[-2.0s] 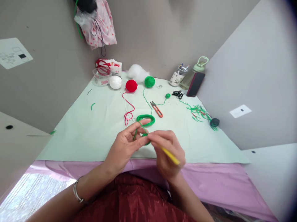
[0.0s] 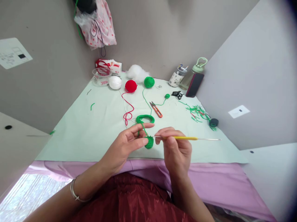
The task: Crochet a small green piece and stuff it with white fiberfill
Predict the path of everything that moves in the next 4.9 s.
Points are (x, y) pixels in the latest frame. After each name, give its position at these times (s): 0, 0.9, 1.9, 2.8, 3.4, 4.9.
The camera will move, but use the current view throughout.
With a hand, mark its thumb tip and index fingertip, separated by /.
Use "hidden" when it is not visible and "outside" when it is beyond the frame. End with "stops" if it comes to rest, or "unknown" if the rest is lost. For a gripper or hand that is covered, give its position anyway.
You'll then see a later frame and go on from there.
yellow-handled crochet hook: (183, 138) (180, 138) (157, 166) (179, 134) (177, 130) (180, 131)
right hand: (168, 135)/(161, 137) (164, 135)/(157, 135) (152, 146)/(144, 143) (167, 133)/(160, 133) (168, 130)/(161, 134) (170, 131)/(161, 135)

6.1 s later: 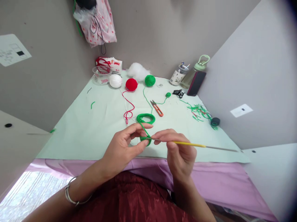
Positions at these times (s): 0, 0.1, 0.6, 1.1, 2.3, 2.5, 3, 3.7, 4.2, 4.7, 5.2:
yellow-handled crochet hook: (186, 144) (186, 150) (171, 164) (175, 156) (180, 131) (173, 131) (158, 135) (156, 135) (169, 141) (171, 149) (176, 141)
small green crochet piece: (146, 140) (145, 139) (143, 136) (149, 139) (145, 144) (149, 146) (145, 144) (145, 145) (145, 146) (147, 151) (144, 145)
left hand: (148, 141)/(151, 128) (146, 141)/(150, 128) (144, 136)/(149, 128) (150, 137)/(148, 122) (147, 143)/(157, 126) (150, 144)/(156, 127) (144, 138)/(149, 132) (146, 140)/(150, 132) (148, 143)/(149, 130) (152, 151)/(151, 121) (150, 146)/(148, 122)
right hand: (167, 142)/(159, 142) (164, 145)/(156, 144) (153, 145)/(144, 142) (154, 141)/(150, 138) (170, 130)/(163, 134) (165, 131)/(158, 137) (147, 136)/(143, 136) (148, 134)/(143, 135) (154, 139)/(149, 138) (153, 147)/(148, 147) (162, 140)/(156, 140)

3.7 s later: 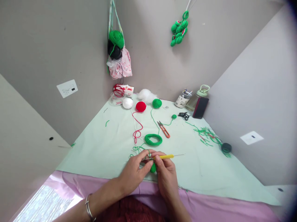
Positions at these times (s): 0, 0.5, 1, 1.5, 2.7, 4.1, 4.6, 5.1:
yellow-handled crochet hook: (164, 157) (176, 164) (179, 172) (183, 165) (188, 163) (182, 172) (181, 164) (184, 157)
small green crochet piece: (153, 167) (154, 168) (156, 173) (154, 166) (153, 164) (153, 161) (155, 164) (150, 162)
left hand: (154, 161)/(158, 154) (157, 165)/(158, 151) (162, 173)/(159, 142) (159, 167)/(156, 144) (156, 162)/(155, 142) (158, 158)/(156, 142) (158, 162)/(159, 146) (155, 164)/(157, 146)
right hand: (156, 156)/(152, 156) (163, 161)/(158, 160) (162, 169)/(158, 168) (170, 162)/(165, 162) (175, 159)/(165, 159) (160, 162)/(154, 159) (166, 157)/(160, 157) (173, 156)/(165, 161)

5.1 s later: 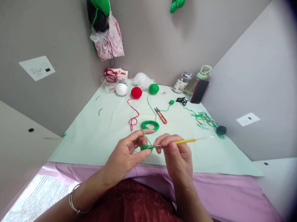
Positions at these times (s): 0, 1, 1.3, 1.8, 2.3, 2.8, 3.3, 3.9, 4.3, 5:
yellow-handled crochet hook: (183, 142) (188, 148) (184, 148) (179, 150) (183, 139) (177, 172) (177, 172) (189, 153) (182, 143) (161, 178)
small green crochet piece: (146, 148) (150, 151) (150, 151) (153, 151) (150, 151) (146, 147) (152, 153) (150, 151) stops
right hand: (170, 142)/(162, 147) (171, 145)/(163, 147) (168, 145)/(160, 147) (163, 144)/(156, 146) (173, 138)/(164, 144) (157, 156)/(148, 154) (158, 154)/(152, 150) (171, 147)/(164, 146) (172, 141)/(165, 144) (154, 156)/(147, 151)

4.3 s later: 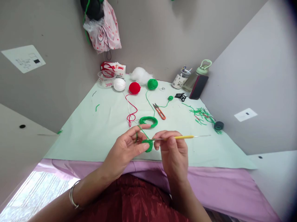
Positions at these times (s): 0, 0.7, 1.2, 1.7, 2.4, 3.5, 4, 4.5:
yellow-handled crochet hook: (181, 138) (159, 173) (176, 150) (175, 142) (184, 143) (176, 166) (161, 174) (160, 175)
right hand: (171, 136)/(163, 139) (152, 151)/(145, 147) (155, 143)/(149, 140) (161, 138)/(154, 138) (167, 141)/(158, 143) (155, 150)/(149, 148) (152, 151)/(146, 148) (152, 151)/(146, 149)

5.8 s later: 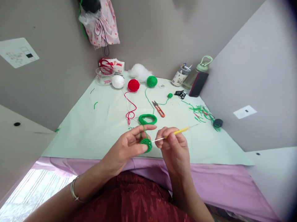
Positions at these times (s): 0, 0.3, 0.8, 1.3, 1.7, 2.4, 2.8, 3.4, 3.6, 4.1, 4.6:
yellow-handled crochet hook: (178, 132) (180, 136) (182, 133) (180, 173) (186, 137) (186, 143) (160, 173) (176, 141) (161, 166) (178, 139) (179, 132)
left hand: (150, 146)/(155, 128) (152, 143)/(155, 128) (149, 145)/(153, 126) (149, 145)/(152, 128) (151, 145)/(152, 126) (147, 144)/(150, 123) (151, 143)/(149, 125) (150, 142)/(150, 123) (152, 140)/(153, 126) (148, 142)/(153, 130) (150, 147)/(155, 129)
right hand: (168, 134)/(161, 139) (166, 135)/(158, 136) (170, 135)/(163, 138) (156, 152)/(149, 149) (173, 135)/(165, 137) (169, 142)/(160, 142) (152, 149)/(144, 145) (160, 138)/(153, 137) (152, 145)/(147, 141) (162, 136)/(155, 136) (169, 133)/(162, 137)

